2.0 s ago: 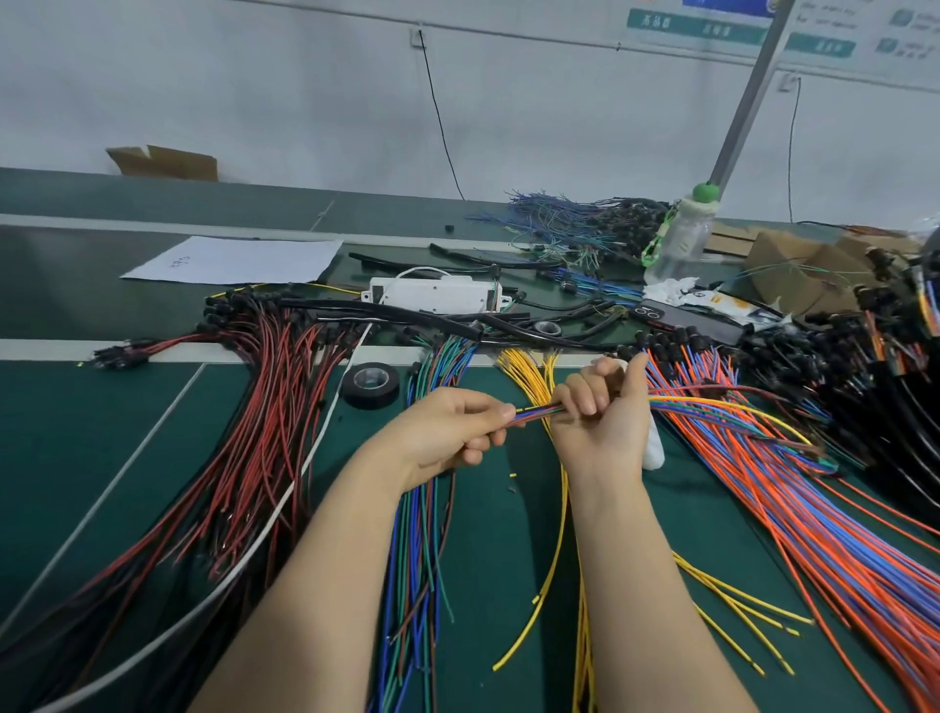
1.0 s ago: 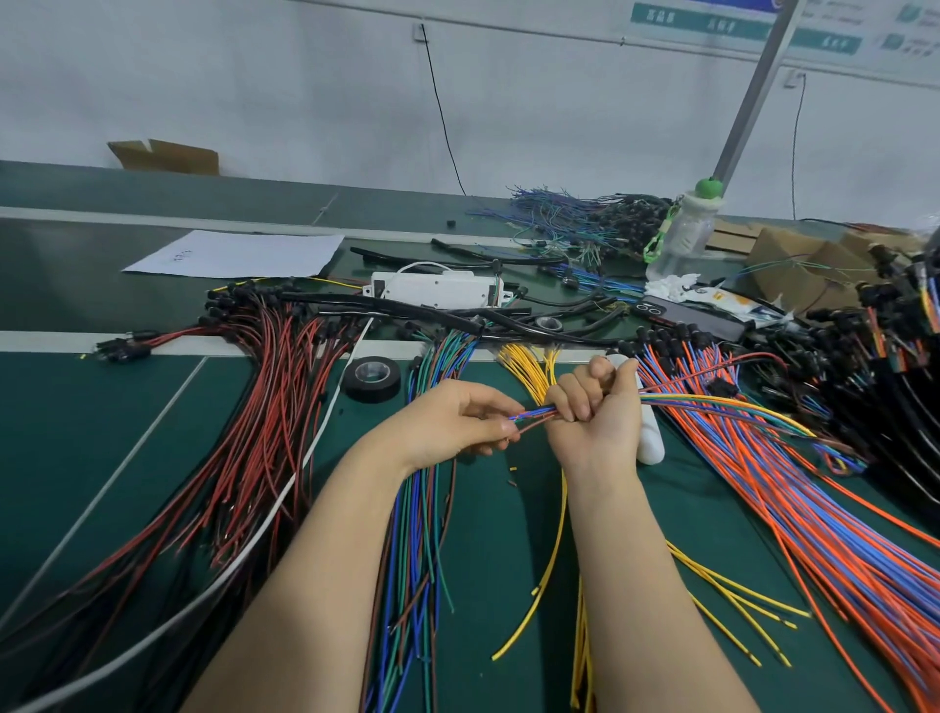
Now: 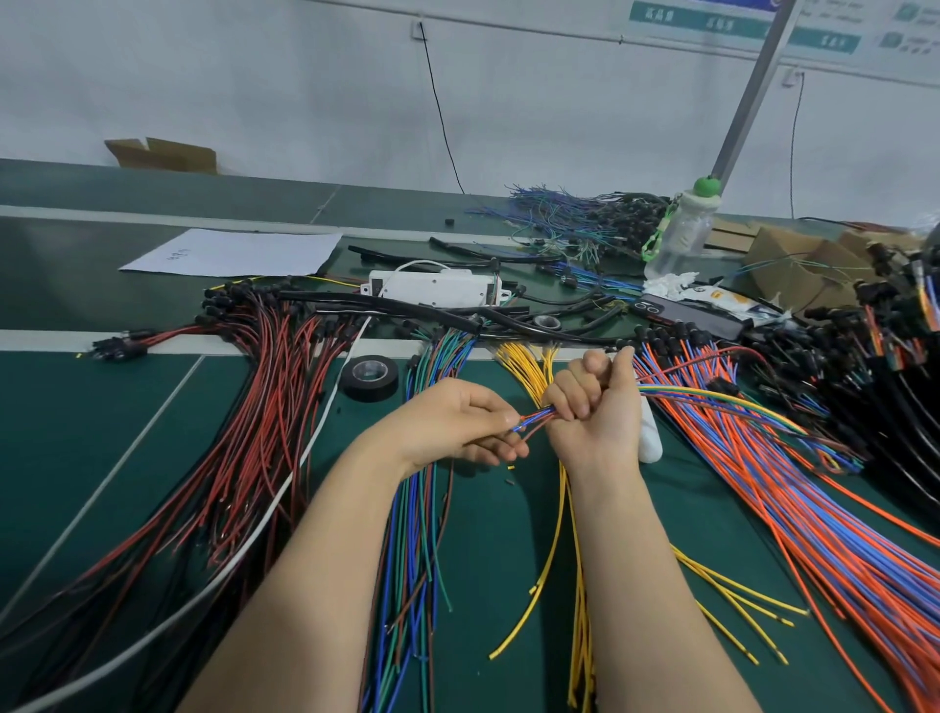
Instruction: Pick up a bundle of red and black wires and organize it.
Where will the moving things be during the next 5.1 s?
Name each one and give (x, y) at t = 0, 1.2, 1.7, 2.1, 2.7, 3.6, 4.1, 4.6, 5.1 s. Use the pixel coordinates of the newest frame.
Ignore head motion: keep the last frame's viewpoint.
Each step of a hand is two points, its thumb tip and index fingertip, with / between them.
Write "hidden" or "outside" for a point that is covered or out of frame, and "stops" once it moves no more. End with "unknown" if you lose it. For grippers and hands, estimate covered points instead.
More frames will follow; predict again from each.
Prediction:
bundle of multicolored wires: (661, 393) (670, 409) (665, 405) (665, 403) (669, 400) (673, 397) (675, 398) (676, 395) (669, 402)
left hand: (518, 418)/(525, 429) (532, 415)/(540, 413) (515, 395)/(523, 408) (530, 404)/(532, 415) (528, 401)/(534, 413) (527, 407)/(532, 416) (525, 402)/(539, 418) (533, 402)/(533, 409) (531, 405)/(530, 413)
right hand: (623, 342)/(593, 369) (645, 352)/(604, 372) (635, 348)/(593, 371) (636, 347)/(593, 370) (641, 339)/(600, 365) (643, 337)/(598, 364) (648, 339)/(606, 363) (647, 334)/(607, 360) (619, 350)/(595, 370)

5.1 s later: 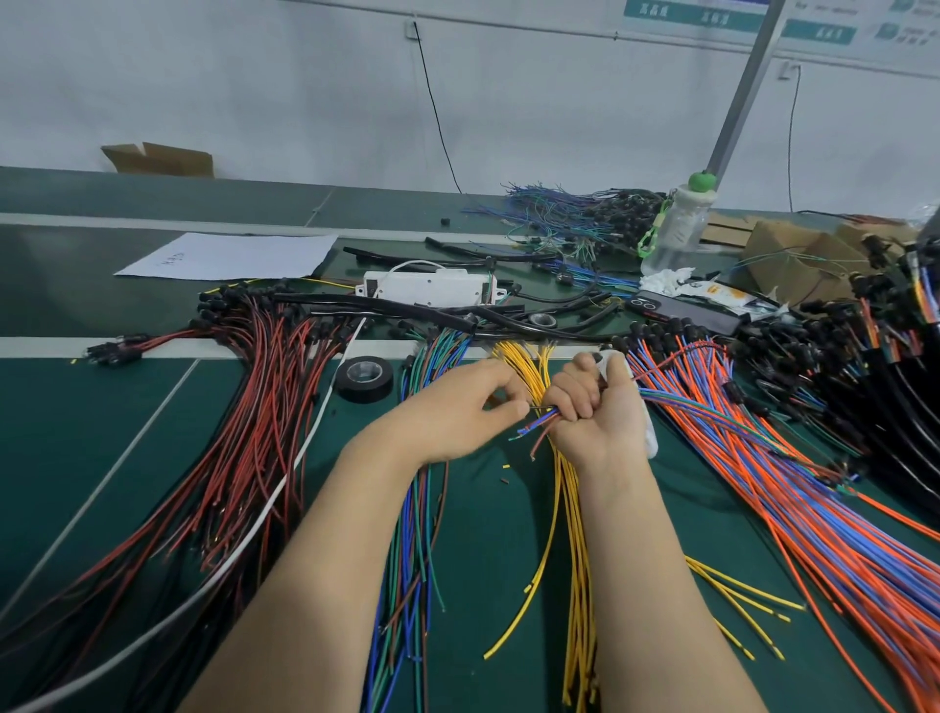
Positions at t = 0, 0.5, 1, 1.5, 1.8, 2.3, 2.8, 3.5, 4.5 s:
bundle of multicolored wires: (664, 398) (665, 397) (671, 397) (676, 402) (676, 405) (673, 411) (674, 411) stops
left hand: (525, 404)/(524, 412) (523, 411)/(522, 420) (520, 416)/(528, 437) (513, 396)/(521, 416) (533, 439)/(531, 430) (516, 426)/(531, 432) (516, 417)/(502, 425) (524, 407)/(522, 438) (511, 406)/(506, 434)
right hand: (614, 347)/(588, 368) (617, 348)/(586, 368) (641, 341)/(606, 359) (654, 346)/(612, 360) (657, 353)/(612, 364) (644, 359)/(610, 369) (653, 360)/(611, 368) (663, 354)/(618, 363) (664, 355)/(619, 365)

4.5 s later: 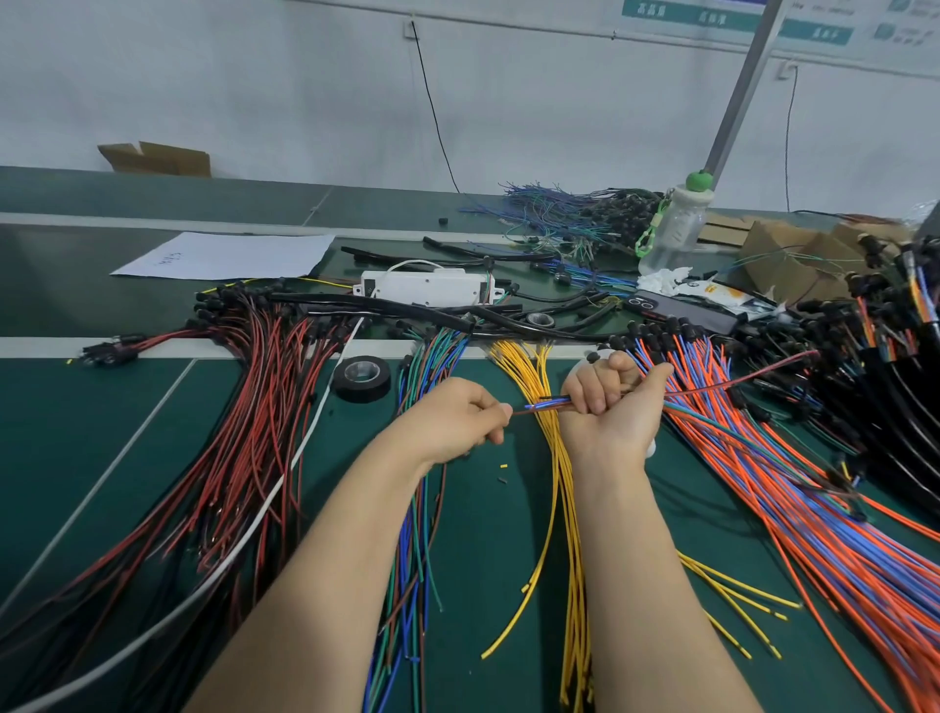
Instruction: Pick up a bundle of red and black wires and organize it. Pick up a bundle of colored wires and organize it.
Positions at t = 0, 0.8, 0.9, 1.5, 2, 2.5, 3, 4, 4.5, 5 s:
bundle of multicolored wires: (679, 410) (680, 408) (677, 406) (658, 400) (647, 391) (663, 397) (678, 407) (675, 413) (647, 390) (631, 390)
black sleeve tube: (372, 306) (372, 306) (372, 306) (372, 306) (372, 306) (372, 306) (372, 306) (376, 279) (349, 381) (321, 398)
left hand: (509, 406)/(504, 434) (482, 401)/(476, 409) (467, 368)/(480, 377) (453, 344)/(503, 355) (477, 351)/(507, 352) (514, 367)/(529, 390) (478, 321)/(481, 326) (490, 314)/(494, 312) (535, 341)/(551, 335) (500, 359)/(520, 347)
right hand: (662, 355)/(616, 364) (664, 352)/(620, 361) (658, 349)/(615, 360) (604, 328)/(575, 351) (554, 330)/(530, 344) (605, 339)/(581, 347) (635, 346)/(594, 364) (625, 353)/(580, 367) (536, 331)/(522, 348) (490, 361)/(496, 380)

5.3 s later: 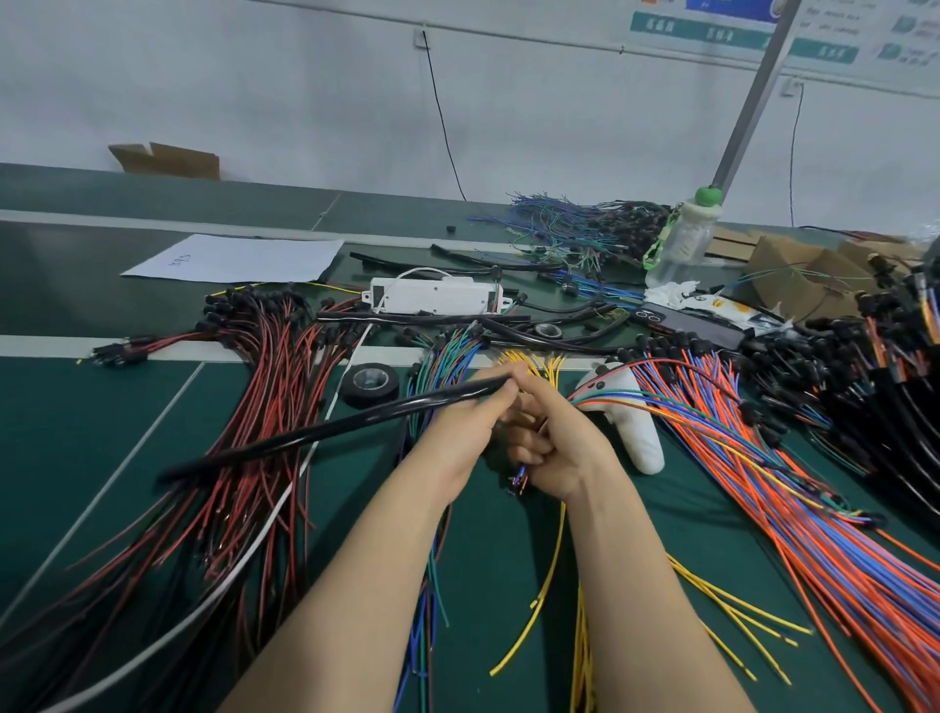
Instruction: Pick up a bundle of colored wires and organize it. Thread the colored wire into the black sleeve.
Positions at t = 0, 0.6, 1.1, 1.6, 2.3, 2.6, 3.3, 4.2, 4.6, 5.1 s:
bundle of multicolored wires: (646, 404) (672, 414) (696, 441) (700, 445) (703, 432) (703, 432) (702, 420) (699, 425) stops
black sleeve tube: (338, 426) (347, 383) (384, 383) (384, 403) (387, 412) (387, 415) (370, 412) (362, 411) (367, 413) (370, 416)
left hand: (516, 384)/(535, 365) (496, 362)/(503, 364) (532, 381)/(537, 389) (538, 385)/(546, 395) (541, 388)/(545, 392) (543, 391)/(548, 397) (543, 391)/(548, 392) (545, 384)/(553, 382) (544, 381)/(551, 379) (553, 383)/(562, 385)
right hand: (509, 368)/(512, 398) (612, 353)/(594, 373) (667, 374)/(638, 375) (676, 379)/(643, 378) (681, 368)/(639, 372) (679, 368)/(636, 371) (685, 355)/(633, 365) (672, 358)/(630, 363) stops

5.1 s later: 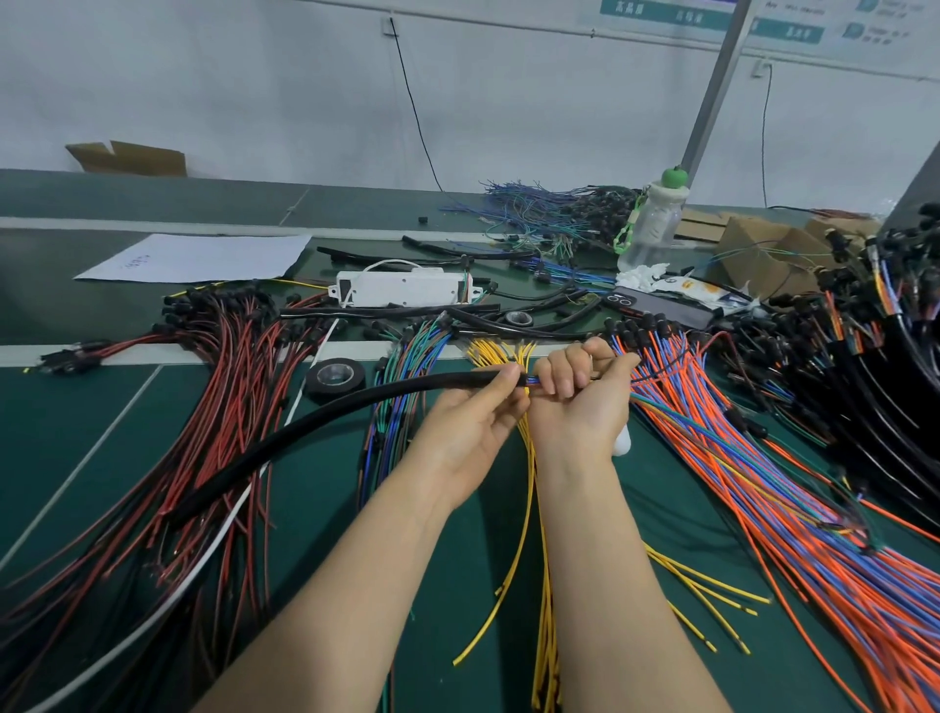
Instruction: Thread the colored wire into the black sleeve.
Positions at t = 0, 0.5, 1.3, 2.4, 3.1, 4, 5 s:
bundle of multicolored wires: (655, 407) (639, 391) (614, 391) (635, 392) (623, 391) (615, 382) (512, 372)
black sleeve tube: (326, 412) (321, 409) (299, 407) (308, 416) (308, 417) (306, 417) (279, 394)
left hand: (516, 370)/(524, 371) (512, 357)/(519, 352) (493, 357)/(491, 355) (498, 364)/(508, 362) (514, 373)/(508, 371) (495, 360)/(499, 362) (482, 359)/(481, 360)
right hand: (630, 343)/(588, 347) (593, 325)/(519, 336) (573, 317)/(553, 335) (605, 331)/(589, 359) (588, 319)/(571, 355) (596, 323)/(562, 351) (585, 330)/(559, 361)

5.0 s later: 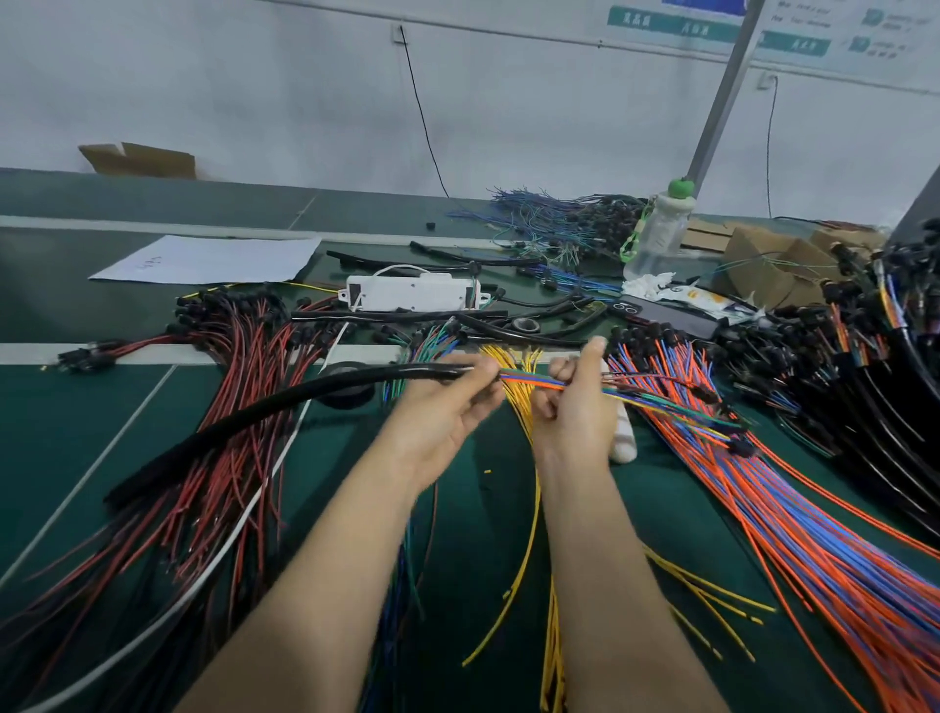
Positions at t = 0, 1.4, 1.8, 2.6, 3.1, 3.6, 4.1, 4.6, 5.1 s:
bundle of multicolored wires: (521, 378) (440, 333) (488, 364) (308, 359) (279, 297) (473, 179) (899, 508) hidden hidden
black sleeve tube: (294, 395) (234, 378) (299, 404) (324, 355) (288, 296) (517, 134) (845, 439) hidden hidden
bundle of yellow wires: (536, 490) (536, 490) (536, 490) (536, 490) (536, 490) (536, 490) (536, 490) (536, 490) (580, 506)
left hand: (492, 365)/(491, 365) (413, 311)/(414, 314) (478, 348)/(487, 354) (444, 327)/(458, 333) (433, 271)/(454, 281) outside (805, 345)/(790, 349) (619, 355)/(627, 370) (562, 444)/(553, 394)
right hand: (594, 338)/(568, 368) (524, 312)/(496, 329) (533, 333)/(503, 357) (514, 324)/(469, 307) (493, 271)/(457, 250) outside (761, 306)/(805, 331) (740, 410)/(751, 402) (567, 394)/(611, 381)

